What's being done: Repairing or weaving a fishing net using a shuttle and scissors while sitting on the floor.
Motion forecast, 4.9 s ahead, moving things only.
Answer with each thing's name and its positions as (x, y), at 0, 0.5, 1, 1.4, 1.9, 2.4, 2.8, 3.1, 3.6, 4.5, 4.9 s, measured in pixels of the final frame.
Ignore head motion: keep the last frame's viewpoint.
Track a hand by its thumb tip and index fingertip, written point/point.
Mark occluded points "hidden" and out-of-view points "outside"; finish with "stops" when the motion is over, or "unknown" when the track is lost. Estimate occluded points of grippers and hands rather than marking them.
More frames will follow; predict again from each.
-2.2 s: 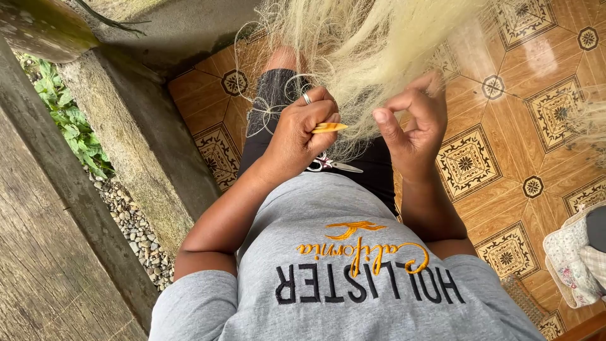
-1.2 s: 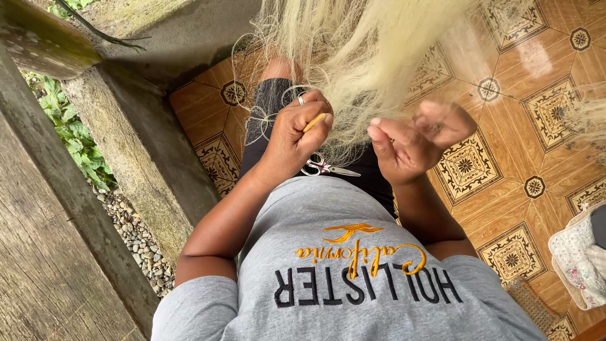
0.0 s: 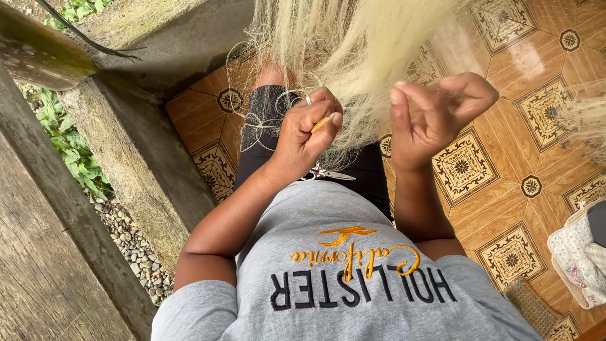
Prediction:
yellow netting shuttle: (319, 125) (316, 105) (320, 108) (322, 114) (328, 101) (320, 111) (319, 110) (314, 109) (312, 57) (262, 55) (285, 28)
pale fishing net: (365, 64) (365, 65) (364, 66) (367, 66) (371, 59) (374, 54) (379, 52) (378, 53) (383, 47) (389, 53) (399, 49)
left hand: (341, 115)/(328, 139) (337, 107)/(327, 129) (341, 104)/(331, 127) (349, 105)/(347, 111) (350, 121)/(326, 70) (345, 95)/(361, 70) (348, 92)/(363, 64) (349, 95)/(360, 74) (335, 70)/(343, 70) (353, 69)/(347, 84) (350, 70)/(341, 71)
right hand: (403, 86)/(404, 83) (400, 92)/(403, 98) (394, 84)/(395, 87) (384, 90)/(386, 92) (380, 101)/(380, 104) (369, 108)/(371, 108) (367, 110)/(367, 107) (364, 110)/(366, 105) (356, 113)/(358, 111) (363, 122)/(366, 121) (364, 127)/(366, 121)

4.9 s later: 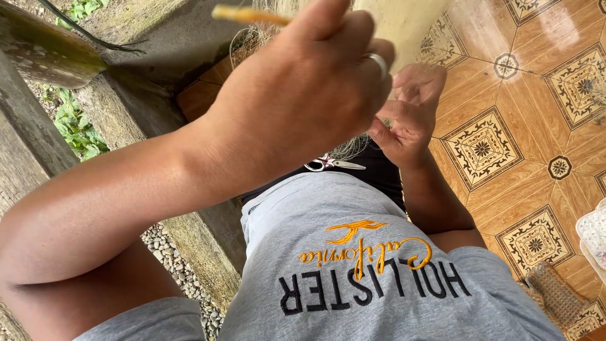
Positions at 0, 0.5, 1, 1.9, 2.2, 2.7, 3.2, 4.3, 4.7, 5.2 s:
yellow netting shuttle: (270, 18) (291, 5) (280, 3) (258, 50) (316, 44) (335, 57) (247, 59) (292, 76) (275, 61) (292, 80)
pale fishing net: (398, 33) (404, 35) (398, 32) (386, 52) (372, 57) (382, 54) (362, 57) (371, 57) (363, 58) (368, 55)
left hand: (342, 59)/(333, 61) (356, 57)/(363, 65) (349, 75)/(345, 84) (355, 42)/(347, 23) (357, 69)/(349, 43) (362, 61)/(364, 68) (273, 54)/(274, 58) (316, 71)/(317, 72) (298, 56)/(302, 59) (314, 77)/(317, 81)
right hand: (365, 118)/(367, 111) (372, 102)/(379, 99) (369, 109)/(379, 107) (379, 114)/(382, 117) (385, 121)/(384, 117) (434, 111)/(438, 106) (460, 78)/(515, 44) (433, 70)/(436, 62) (420, 101)/(470, 65) (376, 95)/(383, 84)

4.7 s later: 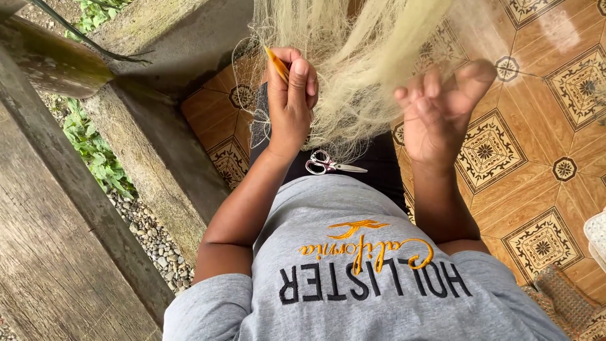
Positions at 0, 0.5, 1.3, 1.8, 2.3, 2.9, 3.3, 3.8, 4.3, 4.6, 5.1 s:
yellow netting shuttle: (278, 65) (295, 84) (282, 145) (319, 177) (296, 153) (327, 167) (334, 171) (308, 127) (315, 108) (316, 89) (292, 57)
pale fishing net: (365, 62) (369, 59) (372, 61) (363, 60) (362, 63) (358, 53) (358, 55) (365, 56) (374, 47) (378, 44) (379, 41)
left hand: (301, 61)/(304, 64) (317, 81)/(320, 84) (301, 130)/(301, 94) (365, 190)/(357, 180) (324, 140)/(325, 123) (352, 151)/(344, 153) (384, 175)/(389, 140) (319, 117)/(331, 76) (345, 90)/(355, 55) (346, 74)/(355, 59) (352, 68)/(383, 67)
right hand: (421, 103)/(470, 67) (377, 97)/(385, 86) (361, 72)/(415, 70) (349, 82)/(404, 67) (344, 88)/(403, 72) (342, 103)/(389, 86) (355, 96)/(381, 82) (345, 94)/(373, 74) (349, 90)/(368, 77) (363, 76)/(368, 75) (378, 93)/(402, 73)

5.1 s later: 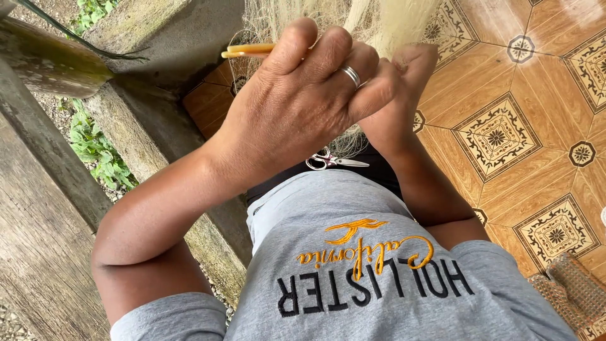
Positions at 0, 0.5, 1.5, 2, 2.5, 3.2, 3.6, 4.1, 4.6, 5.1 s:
yellow netting shuttle: (275, 50) (340, 44) (352, 99) (291, 198) (312, 168) (333, 171) (315, 158) (272, 127) (282, 122) (304, 136)
pale fishing net: (369, 30) (367, 36) (346, 55) (351, 53) (349, 52) (353, 51) stops
left hand: (339, 60)/(369, 58) (361, 65)/(386, 78) (354, 166)/(353, 151) (281, 249)/(305, 219) (349, 174)/(349, 174) (378, 196)/(371, 190) (356, 169)/(351, 165) (325, 112)/(312, 85) (316, 111)/(307, 111) (349, 151)/(343, 145)
right hand: (373, 85)/(397, 63) (373, 71)/(369, 69) (334, 81)/(369, 67) (335, 81)/(367, 64) (331, 99)/(368, 62) (327, 93)/(362, 58) (326, 104)/(359, 66) (329, 101)/(369, 77) stops

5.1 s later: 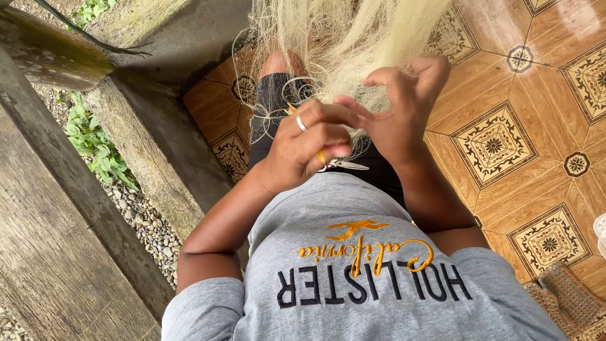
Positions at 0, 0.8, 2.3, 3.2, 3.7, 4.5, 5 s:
yellow netting shuttle: (308, 135) (309, 91) (309, 104) (317, 115) (316, 111) (307, 95) (308, 95)
left hand: (353, 152)/(346, 145) (347, 83)/(340, 82) (353, 92)/(327, 70) (349, 104)/(352, 68) (343, 104)/(359, 84) (339, 90)/(352, 84) (343, 84)/(352, 78)
right hand: (333, 99)/(376, 80) (337, 92)/(370, 84) (340, 83)/(389, 85) (346, 85)/(379, 83) (346, 87)/(377, 82) (351, 83)/(376, 88) (355, 86)/(365, 60)

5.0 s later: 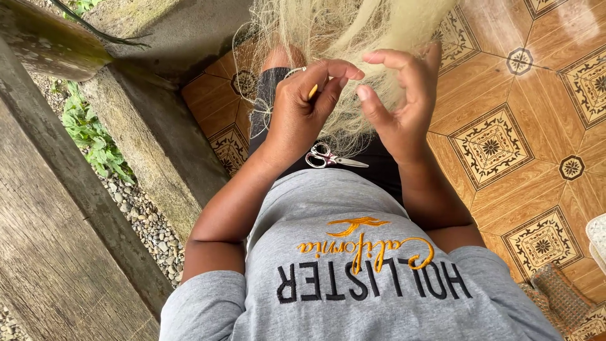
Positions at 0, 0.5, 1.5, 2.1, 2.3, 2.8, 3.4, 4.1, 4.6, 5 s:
yellow netting shuttle: (312, 92) (311, 98) (313, 117) (316, 85) (315, 84) (316, 120) (289, 98) (293, 98) (333, 83) (330, 84)
pale fishing net: (360, 47) (359, 51) (364, 52) (374, 50) (377, 48) (377, 47) (375, 51) (373, 43) (389, 34) (387, 37)
left hand: (347, 82)/(358, 76) (338, 81)/(347, 77) (343, 94)/(346, 84) (351, 63)/(353, 54) (341, 58)/(355, 44) (372, 117)/(366, 107) (340, 75)/(345, 37) (323, 83)/(318, 58) (397, 58)/(389, 48) (385, 65)/(379, 65)
right hand: (359, 84)/(371, 58) (387, 76)/(392, 68) (395, 75)/(394, 67) (417, 84)/(418, 73) (421, 84)/(421, 72) (420, 74)/(416, 71) (414, 81)/(419, 72) (431, 89)/(421, 82) (437, 88)/(430, 84) (446, 73)/(439, 66)

